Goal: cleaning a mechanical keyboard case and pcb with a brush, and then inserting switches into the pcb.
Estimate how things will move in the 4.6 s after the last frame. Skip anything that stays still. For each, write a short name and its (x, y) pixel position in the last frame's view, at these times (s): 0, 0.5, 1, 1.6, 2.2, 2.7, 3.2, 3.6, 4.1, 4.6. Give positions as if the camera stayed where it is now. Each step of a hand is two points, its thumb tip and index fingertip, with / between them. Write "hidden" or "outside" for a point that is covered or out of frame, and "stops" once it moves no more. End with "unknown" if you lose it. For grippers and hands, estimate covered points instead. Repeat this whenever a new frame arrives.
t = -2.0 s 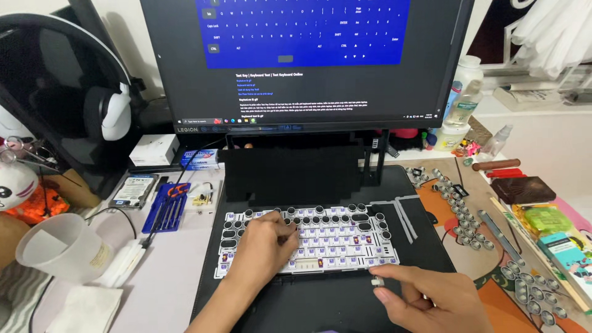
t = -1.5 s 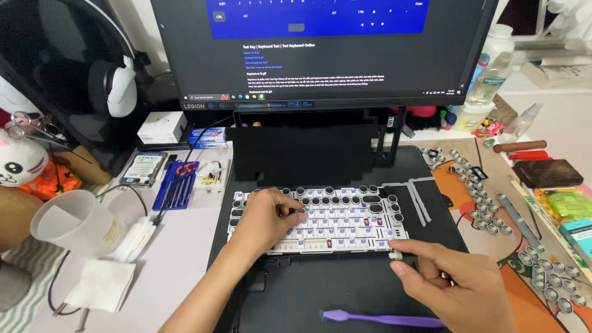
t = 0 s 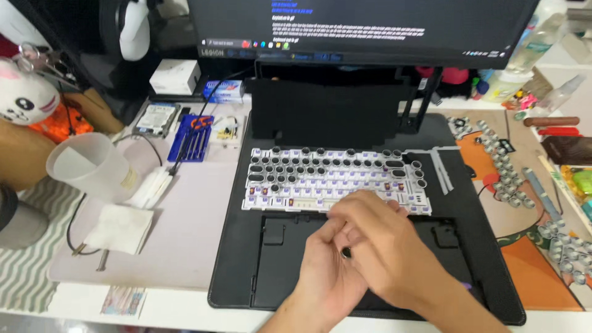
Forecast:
round black keycap: hidden (325, 230) (323, 231) (339, 175) (334, 173) stops
round black keycap: hidden (333, 234) (328, 241) (313, 251) (304, 245) (304, 243) (305, 248) (309, 246) (335, 223) (334, 215)
round black keycap: hidden hidden hidden (308, 230) (299, 225) (297, 224) (301, 228) (305, 228) (298, 228) (299, 228)
round black keycap: (346, 252) (319, 250) (314, 254) (303, 251) (295, 245) (295, 244) (297, 247) (299, 247) (294, 244) (294, 242)
left hand: (352, 216)/(383, 201) (315, 205)/(352, 193) (321, 225)/(350, 203) (305, 220)/(336, 206) (297, 212)/(329, 198) (297, 210)/(326, 195) (298, 221)/(331, 195) (295, 220)/(331, 190) (300, 219)/(318, 189) (297, 219)/(318, 191)
right hand: (359, 237)/(343, 235) (345, 243)/(338, 231) (338, 236)/(322, 219) (338, 184)/(338, 176) (335, 180)/(336, 179) (334, 179)/(337, 179) (343, 173)/(335, 168) (309, 258)/(305, 239) (341, 219)/(327, 219) (342, 227)/(335, 215)

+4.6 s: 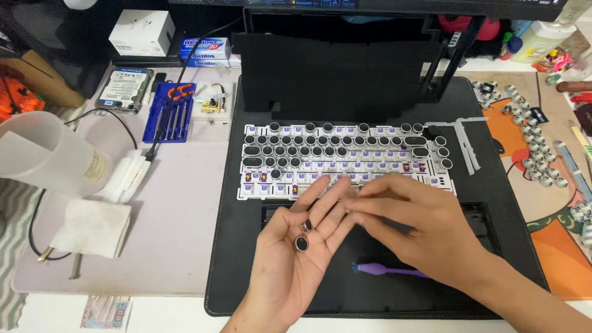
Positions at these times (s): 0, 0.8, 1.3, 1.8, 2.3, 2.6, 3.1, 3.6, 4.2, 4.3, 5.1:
round black keycap: (349, 209) (360, 151) (353, 150) stops
round black keycap: (306, 226) (302, 229) (295, 223) (296, 222) (294, 220) (295, 221) (296, 220) (297, 218) (308, 220) (311, 220) (352, 201)
round black keycap: (302, 243) (297, 245) (289, 239) (289, 237) (287, 236) (288, 237) (290, 234) (292, 234) (300, 239) (303, 239) (328, 260)
left hand: (304, 215)/(328, 179) (305, 219)/(329, 178) (295, 212)/(323, 173) (296, 214)/(323, 173) (294, 209)/(321, 172) (294, 209)/(322, 173) (295, 212)/(324, 173) (294, 213)/(326, 170) (294, 193)/(336, 170) (296, 197)/(334, 177) (322, 204)/(368, 202)
right hand: (359, 222)/(350, 209) (366, 163)/(364, 154) (360, 154)/(356, 152) (359, 162)/(354, 157) (370, 154)/(358, 155) (365, 154)/(359, 157) (357, 152)/(363, 157) (357, 162)/(356, 158) (366, 180)/(347, 168) (355, 200)/(346, 187) (356, 234)/(351, 220)

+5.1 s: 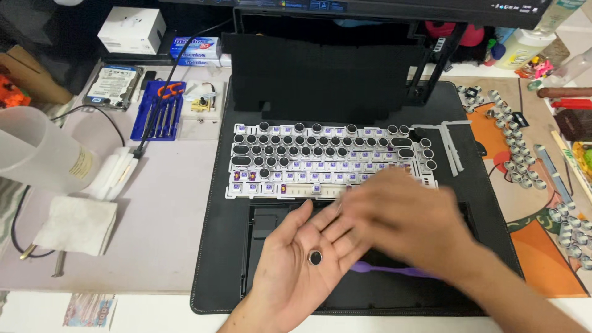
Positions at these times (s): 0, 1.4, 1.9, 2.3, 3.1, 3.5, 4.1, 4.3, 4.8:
oblong black keycap: hidden hidden hidden hidden hidden hidden (552, 233) (530, 233) (374, 253)
round black keycap: (340, 200) (356, 152) stops
round black keycap: (315, 257) (302, 244) (343, 206) (369, 152) stops
left hand: (312, 202)/(357, 202) (286, 185)/(338, 176) (295, 195)/(344, 181) (288, 191)/(333, 177) (300, 194)/(351, 181) (291, 197)/(307, 189) (316, 208)/(330, 216) (360, 245)/(362, 229) (393, 291)/(377, 234)
right hand: (344, 232)/(339, 218) (362, 179)/(352, 169) (338, 225)/(339, 219) (370, 161)/(368, 155) (405, 185)/(372, 154) (579, 199)/(577, 185) (556, 247)/(547, 239) (545, 251)/(541, 243) (395, 260)/(394, 254)

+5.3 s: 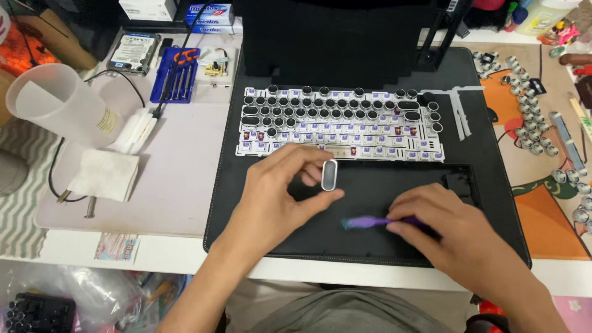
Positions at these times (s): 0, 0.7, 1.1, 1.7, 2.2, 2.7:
purple toothbrush: (407, 222) (416, 219) (427, 203) (435, 213) (442, 213) (442, 214)
oblong black keycap: (329, 175) (351, 199) (358, 205) (366, 206) (364, 203) (362, 202)
left hand: (343, 194)/(334, 161) (355, 226)/(355, 190) (366, 230)/(363, 193) (375, 230)/(373, 192) (375, 226)/(370, 191) (373, 225)/(366, 189)
right hand: (393, 231)/(389, 226) (397, 225)/(395, 215) (410, 203)/(412, 199) (408, 214)/(409, 207) (406, 217)/(405, 212) (404, 220)/(404, 215)

